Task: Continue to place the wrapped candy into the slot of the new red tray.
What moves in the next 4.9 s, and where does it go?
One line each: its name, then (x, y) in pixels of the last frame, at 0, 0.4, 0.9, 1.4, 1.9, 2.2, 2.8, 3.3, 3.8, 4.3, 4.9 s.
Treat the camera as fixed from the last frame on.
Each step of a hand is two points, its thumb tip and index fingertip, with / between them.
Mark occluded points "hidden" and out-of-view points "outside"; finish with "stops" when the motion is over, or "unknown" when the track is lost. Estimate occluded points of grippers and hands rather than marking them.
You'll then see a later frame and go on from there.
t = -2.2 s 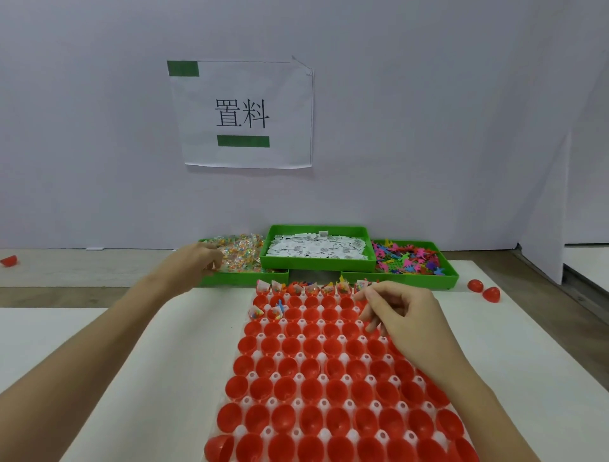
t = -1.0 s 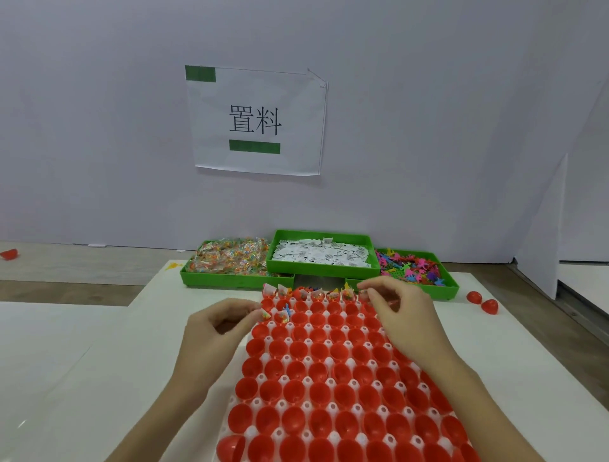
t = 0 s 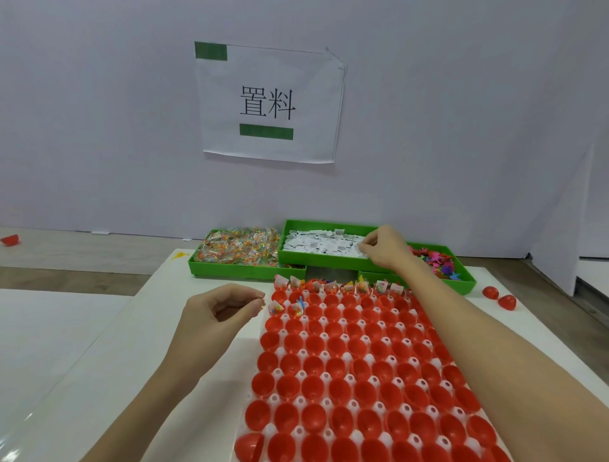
clear-wrapped candy: (262, 301) (273, 310) (315, 334) (311, 336) (305, 331) (301, 331) (301, 334) (318, 343) (322, 351) (329, 339) (312, 311)
folded white paper slip: (363, 247) (369, 244) (317, 322) (313, 330) (306, 325) (303, 325) (303, 328) (316, 337) (320, 346) (330, 337) (311, 308)
dark blue plastic toy: hidden hidden hidden hidden hidden hidden (430, 261) (361, 308) (328, 345) (338, 330) (316, 303)
left hand: (258, 305)/(262, 299) (274, 309)/(277, 299) (308, 338)/(311, 325) (304, 337)/(310, 319) (299, 331)/(303, 318) (296, 330)/(299, 318) (296, 332)/(301, 322) (312, 341)/(311, 321) (320, 355)/(320, 327) (312, 335)/(318, 321) (305, 346)/(325, 333)
right hand: (361, 244)/(363, 254) (371, 238)/(366, 237) (325, 324)/(319, 324) (368, 298)/(351, 301) (426, 267)/(413, 265) (411, 274)/(411, 274) (424, 262)/(429, 265) (366, 309)/(361, 300) (333, 343)/(325, 342) (331, 337)/(332, 334) (312, 309)/(311, 304)

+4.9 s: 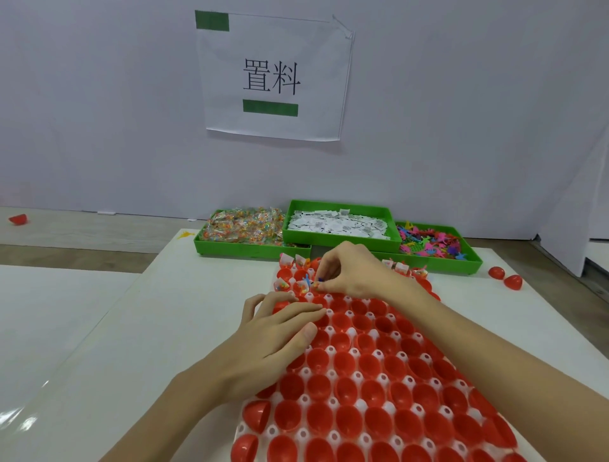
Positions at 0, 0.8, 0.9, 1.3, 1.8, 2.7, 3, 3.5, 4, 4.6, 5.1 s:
clear-wrapped candy: hidden hidden hidden hidden hidden hidden (240, 234) (306, 260) (300, 277) (298, 278) (303, 279)
left hand: (311, 319)/(330, 308) (312, 322)/(329, 308) (311, 323)/(329, 307) (312, 323)/(328, 307) (308, 320)/(330, 308) (222, 241)/(233, 233) (231, 242)/(230, 246) (302, 265)/(302, 262) (299, 283)/(302, 275) (298, 282)/(301, 274) (305, 283)/(305, 271)
right hand: (317, 286)/(316, 282) (306, 260)/(306, 261) (295, 276)/(298, 271) (305, 275)/(300, 275) (309, 247)/(308, 254) (389, 265)/(377, 276) (392, 265)/(382, 275) (400, 263)/(389, 259) (390, 232)/(376, 239) (369, 230)/(376, 231) (366, 222)/(365, 216)

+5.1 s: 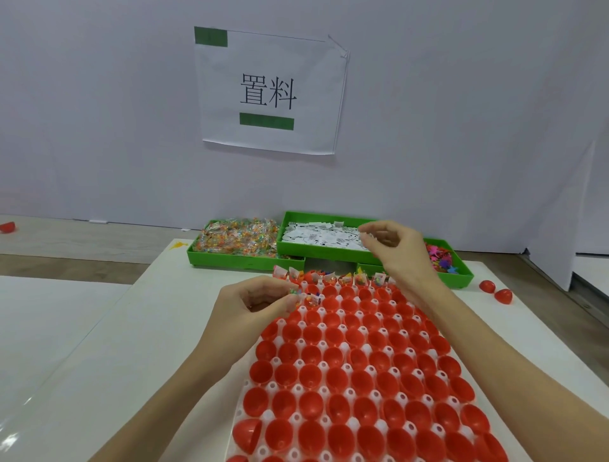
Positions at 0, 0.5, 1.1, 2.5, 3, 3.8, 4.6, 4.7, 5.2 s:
clear-wrapped candy: (297, 293) (327, 316) (328, 316) (315, 319) (314, 316) (339, 329) (336, 328) (340, 336) (344, 345)
folded white paper slip: (364, 235) (327, 310) (326, 310) (313, 313) (313, 310) (335, 325) (333, 326) (339, 334) (345, 335)
green plastic toy: hidden hidden hidden hidden (419, 248) (346, 316) (339, 330) (342, 338) hidden
left hand: (298, 298)/(299, 286) (327, 324)/(321, 315) (326, 320)/(323, 301) (317, 315)/(312, 310) (315, 311)/(312, 307) (339, 336)/(333, 319) (335, 337)/(330, 314) (338, 343)/(335, 322) (340, 329)/(331, 318)
right hand: (360, 236)/(359, 230) (328, 318)/(326, 302) (351, 291)/(334, 300) (401, 263)/(412, 267) (425, 246)/(418, 246) (343, 299)/(343, 310) (341, 336)/(337, 326) (338, 349)/(339, 333) (343, 337)/(337, 325)

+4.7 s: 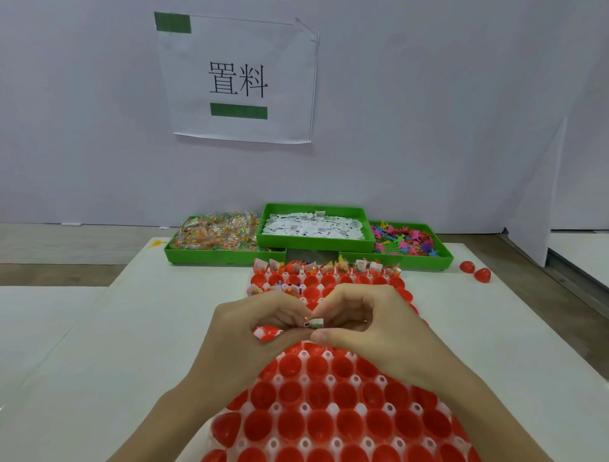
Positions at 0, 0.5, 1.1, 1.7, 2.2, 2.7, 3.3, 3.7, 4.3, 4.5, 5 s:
clear-wrapped candy: (315, 324) (319, 333) (309, 288) (309, 292) stops
folded white paper slip: (314, 322) (320, 322) (309, 284) (307, 289) (310, 290) stops
clear-wrapped candy: hidden hidden hidden hidden hidden hidden hidden hidden (251, 236) (274, 281) (271, 289)
left hand: (313, 331)/(310, 310) (315, 317)/(305, 307) (307, 342)/(320, 309) (312, 346)/(321, 312) (313, 345)/(320, 313) (309, 342)/(320, 311) (244, 269)/(261, 267) (221, 247)/(232, 244) (252, 238)/(251, 236) (265, 278)/(273, 269) (260, 286)/(274, 273)
right hand: (313, 337)/(314, 321) (318, 325)/(312, 314) (305, 287)/(304, 281) (307, 287)/(305, 284) (307, 292)/(309, 289) (319, 274)/(313, 276) (383, 267)/(365, 273) (381, 268)/(364, 275) (384, 268)/(369, 270) (381, 259)/(362, 247) (333, 234)/(338, 233)

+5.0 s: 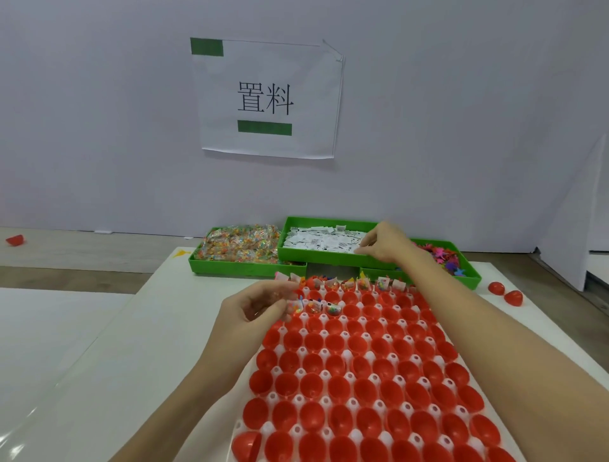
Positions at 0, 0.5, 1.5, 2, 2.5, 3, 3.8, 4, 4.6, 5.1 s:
clear-wrapped candy: (293, 305) (295, 307) (325, 322) (327, 327) (318, 320) (316, 320) (331, 329) (336, 333) (348, 340) (353, 306)
folded white paper slip: hidden (367, 241) (328, 314) (325, 323) (318, 317) (317, 317) (332, 326) (335, 330) (345, 338) (354, 303)
red-orange plastic toy: hidden hidden hidden hidden hidden hidden (354, 307) (341, 322) (348, 340) hidden
left hand: (282, 301)/(297, 289) (292, 302)/(302, 280) (322, 329)/(315, 320) (320, 331)/(323, 315) (313, 322)/(314, 312) (310, 321)/(311, 310) (325, 330)/(325, 319) (330, 336)/(329, 323) (335, 324)/(340, 320) (376, 346)/(366, 338)
right hand: (355, 249)/(359, 248) (367, 237)/(365, 240) (340, 314)/(337, 314) (349, 313)/(336, 314) (431, 260)/(417, 258) (431, 270)/(435, 271) (363, 306)/(364, 301) (341, 332)/(343, 326) (354, 336)/(348, 332) (354, 300)/(354, 298)

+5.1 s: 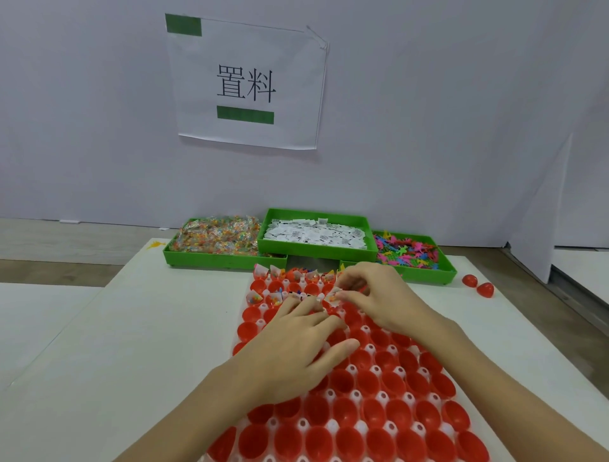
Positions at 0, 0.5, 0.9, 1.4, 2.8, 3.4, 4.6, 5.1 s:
clear-wrapped candy: hidden hidden hidden hidden hidden (266, 271) (268, 296) (267, 292)
left hand: (354, 337)/(345, 329) (350, 342)/(349, 328) (350, 343)/(349, 327) (350, 345)/(349, 326) (227, 255)/(232, 255) (257, 277)/(263, 269) (262, 299)/(263, 294) (265, 294)/(262, 291)
right hand: (333, 292)/(334, 290) (328, 298)/(325, 295) (330, 301)/(324, 299) (325, 304)/(327, 294) (382, 275)/(370, 289) (383, 277)/(371, 289) (350, 246)/(347, 246) (341, 233)/(346, 234)

